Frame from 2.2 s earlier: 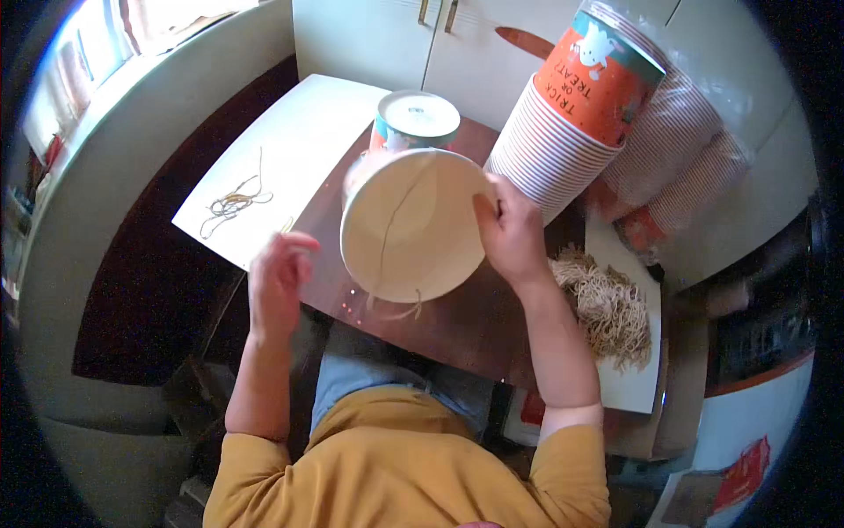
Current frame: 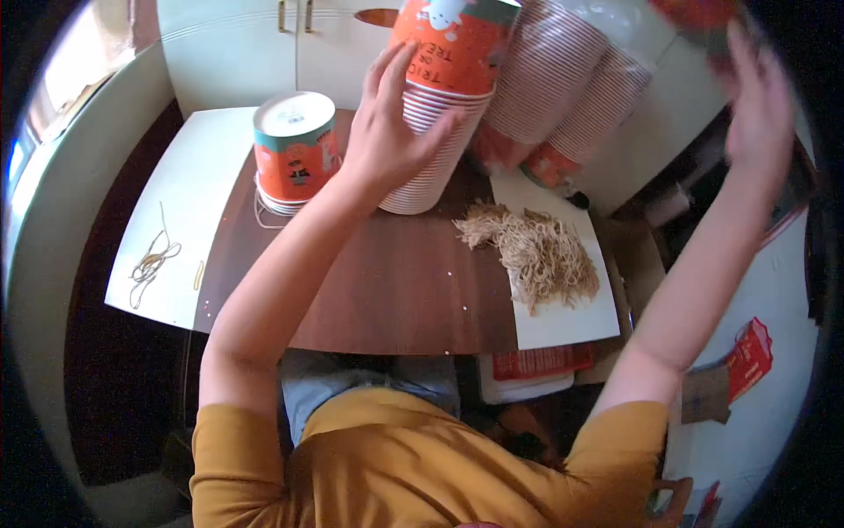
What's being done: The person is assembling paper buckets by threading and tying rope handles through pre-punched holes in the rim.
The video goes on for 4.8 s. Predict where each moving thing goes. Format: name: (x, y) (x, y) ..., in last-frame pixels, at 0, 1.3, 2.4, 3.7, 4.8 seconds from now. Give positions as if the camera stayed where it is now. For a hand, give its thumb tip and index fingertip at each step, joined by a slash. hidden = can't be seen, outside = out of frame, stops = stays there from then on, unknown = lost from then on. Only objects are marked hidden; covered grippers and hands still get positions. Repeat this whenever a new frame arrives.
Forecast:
orange Halloween paper bucket: hidden (370, 253) (370, 253) (387, 278) (385, 247)
piece of beige twine: hidden (559, 154) (411, 269) (345, 239) (370, 242)
left hand: (461, 124)/(404, 44) (381, 237)/(383, 213) (374, 206)/(369, 199) (323, 240)/(331, 232) (289, 258)/(299, 265)

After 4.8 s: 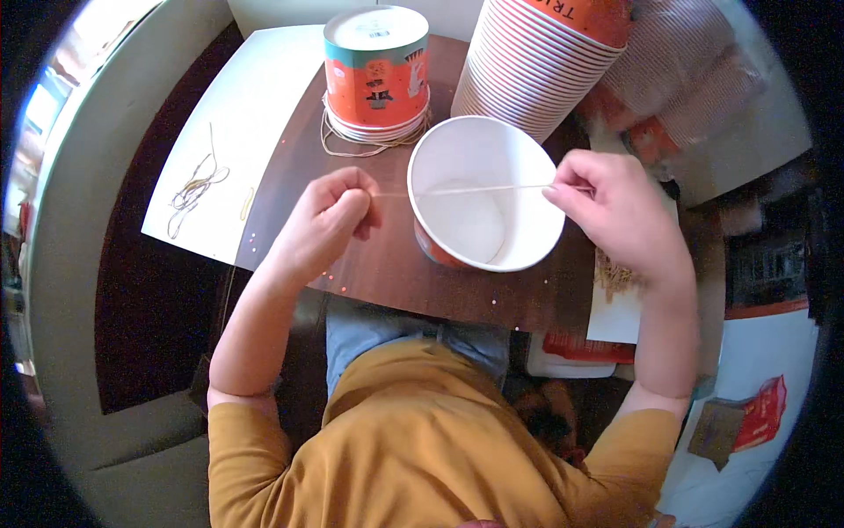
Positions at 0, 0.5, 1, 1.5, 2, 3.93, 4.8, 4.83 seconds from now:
orange Halloween paper bucket: (481, 198) (483, 192) (465, 192) (460, 199) (366, 163) (367, 164) (355, 164) (355, 163)
piece of beige twine: (468, 190) (466, 266) (426, 267) (417, 275) (391, 252) (376, 254) stops
left hand: (360, 196)/(371, 205) (421, 249)/(432, 245) (412, 282)/(433, 260) (411, 282)/(414, 281) (391, 252)/(381, 247) (374, 246)/(370, 242) stops
right hand: (532, 206)/(545, 202) (470, 283)/(484, 267) (464, 296)/(472, 277) (444, 296)/(441, 280) (408, 249)/(393, 236) (390, 249)/(382, 239) (391, 257)/(392, 248) (391, 255)/(393, 248)

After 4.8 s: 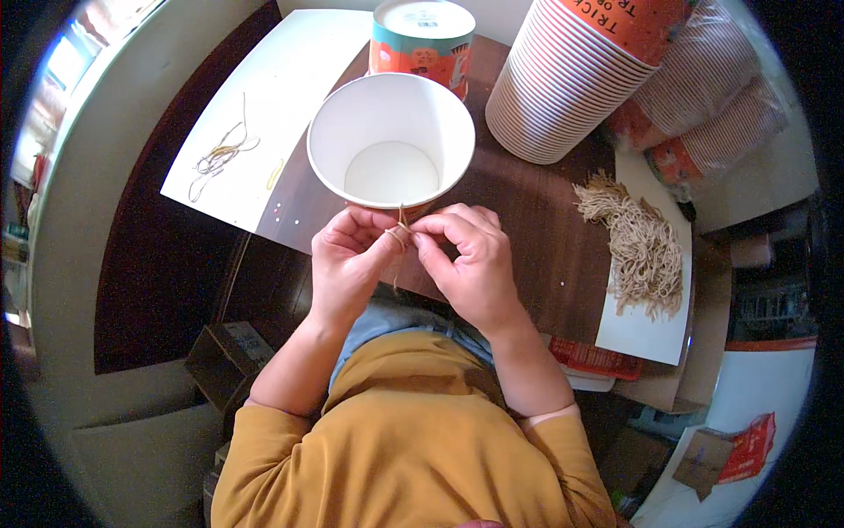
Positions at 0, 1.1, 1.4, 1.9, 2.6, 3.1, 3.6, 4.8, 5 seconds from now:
orange Halloween paper bucket: (392, 145) (375, 144) (373, 146) (365, 146) (374, 155) (375, 154) (391, 148) (411, 144) (414, 147)
piece of beige twine: (401, 236) (388, 234) (387, 234) (375, 233) (404, 230) (404, 229) (404, 227) (415, 224) (423, 224)
left hand: (398, 229)/(392, 223) (387, 227)/(377, 222) (385, 230)/(380, 224) (373, 229)/(368, 223) (393, 241)/(395, 231) (395, 239)/(397, 233) (393, 241)/(394, 228) (394, 238)/(397, 210) (420, 237)/(421, 217)
right hand: (418, 238)/(422, 231) (408, 234)/(405, 226) (411, 229)/(414, 221) (383, 227)/(371, 225) (421, 223)/(403, 223) (422, 226)/(405, 222) (417, 225)/(402, 216) (436, 208)/(419, 208) (427, 222)/(419, 222)

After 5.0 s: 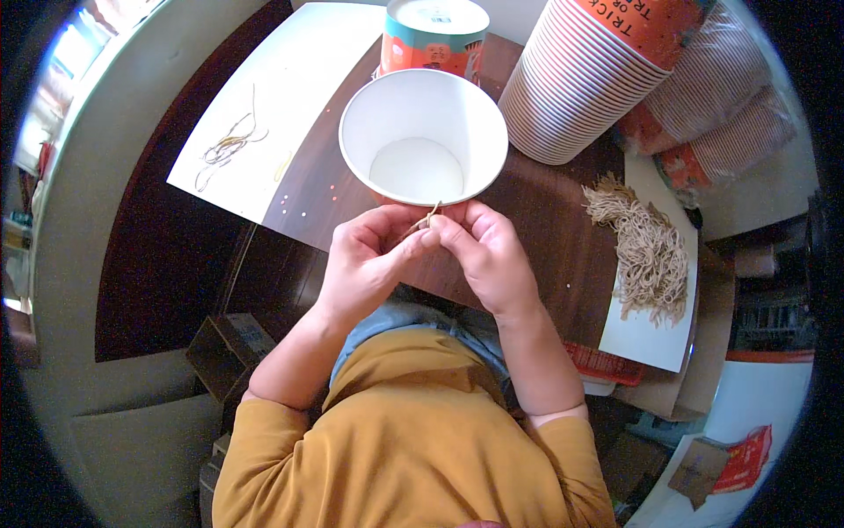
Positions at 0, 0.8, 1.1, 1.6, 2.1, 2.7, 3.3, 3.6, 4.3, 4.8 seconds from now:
orange Halloween paper bucket: (423, 143) (427, 146) (426, 146) (429, 147) (429, 149) (428, 161) (444, 151) (464, 163) (509, 195) (509, 195)
piece of beige twine: (430, 220) (437, 224) (436, 224) (433, 228) (432, 230) (412, 266) (470, 269) (535, 296) (530, 191) (504, 190)
left hand: (427, 233)/(428, 213) (421, 224)/(428, 228) (431, 230)/(434, 227) (413, 224)/(417, 236) (407, 251)/(403, 253) (389, 293)/(371, 296) (435, 332)/(436, 322) (442, 342)/(448, 330) (521, 171)/(515, 200) (492, 195)/(482, 214)
right hand: (434, 219)/(426, 218) (451, 221)/(446, 222) (453, 221)/(452, 224) (460, 216)/(450, 209) (423, 264)/(421, 236) (436, 250)/(436, 236) (492, 264)/(496, 199) (581, 272)/(565, 260) (521, 197)/(502, 160) (516, 178)/(503, 156)

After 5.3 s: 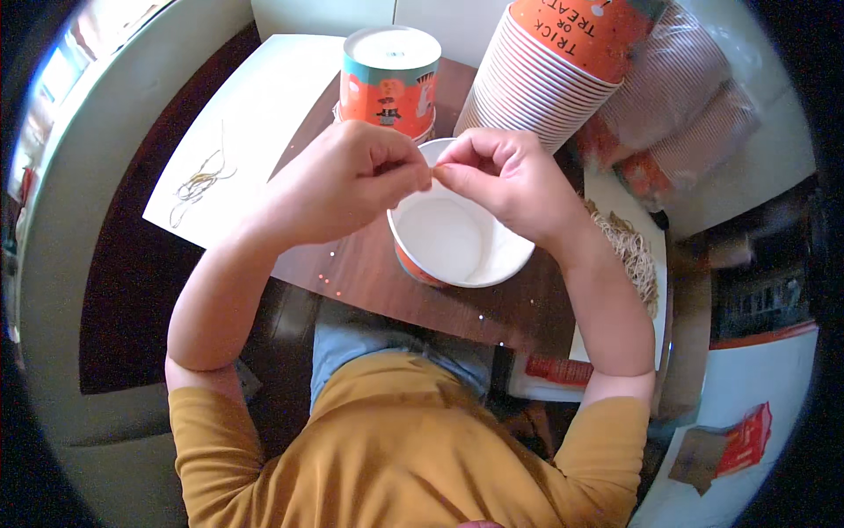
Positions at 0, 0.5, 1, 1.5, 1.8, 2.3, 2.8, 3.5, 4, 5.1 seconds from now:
orange Halloween paper bucket: (458, 222) (442, 233) (427, 244) (444, 253) (468, 251) (468, 253) stops
piece of beige twine: (434, 174) (494, 239) (476, 274) (473, 277) (462, 211) (537, 235) (535, 234) (535, 234) (532, 232) (416, 262)
left hand: (425, 172)/(419, 184) (380, 187)/(385, 176) (381, 181)/(370, 183) (376, 206)/(384, 187) (387, 257)/(392, 234) (385, 265)/(384, 247) (382, 264)/(384, 246) (385, 266)/(389, 248) (384, 262)/(383, 256) (359, 269)/(362, 266)
right hand: (440, 172)/(439, 175) (488, 183)/(494, 181) (481, 200)/(490, 197) (494, 195)/(498, 194) (490, 209)/(491, 201) (433, 244)/(433, 243) (428, 246)/(428, 247) (419, 261)/(410, 255) (424, 256)/(418, 250) (429, 264)/(419, 247)

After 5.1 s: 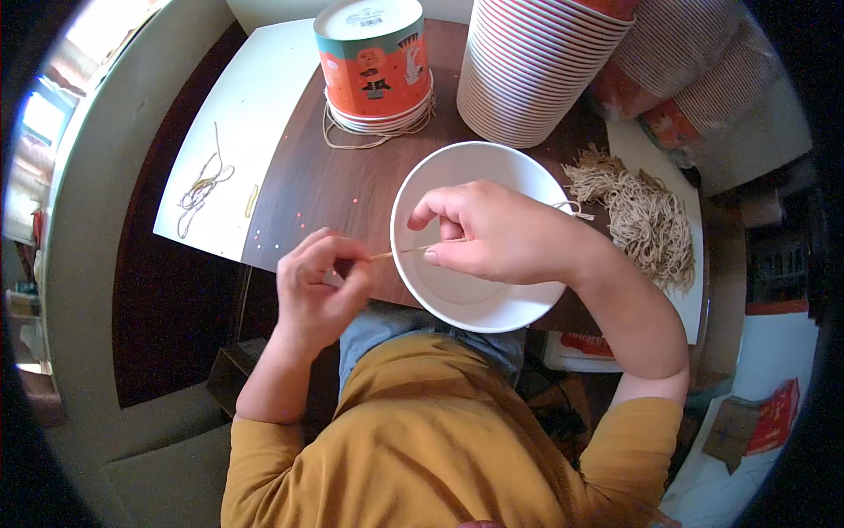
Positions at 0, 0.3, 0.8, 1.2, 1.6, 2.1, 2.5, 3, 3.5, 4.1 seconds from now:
orange Halloween paper bucket: (480, 239) (480, 237) (482, 210) (481, 202) (474, 190) (468, 185) (462, 194) (493, 195) (510, 195) (494, 180)
piece of beige twine: (419, 248) (410, 258) (530, 202) (527, 184) (518, 163) (426, 245) (422, 244) (420, 239) (422, 223) (442, 218)
left hand: (359, 262)/(361, 258) (335, 276)/(337, 271) (411, 259)/(377, 184) (420, 254)/(415, 230) (370, 310)/(366, 302) (421, 265)/(421, 256) (412, 258)/(414, 253) (390, 247)/(399, 242) (403, 242)/(411, 238) (427, 216)/(434, 218)
right hand: (431, 250)/(421, 231) (417, 311)/(432, 261) (450, 293)/(461, 282) (459, 284)/(468, 273) (471, 271)/(481, 264) (471, 264)/(485, 254) (448, 280)/(472, 281) (468, 260)/(444, 242) (452, 262)/(443, 262) (433, 284)/(439, 265)

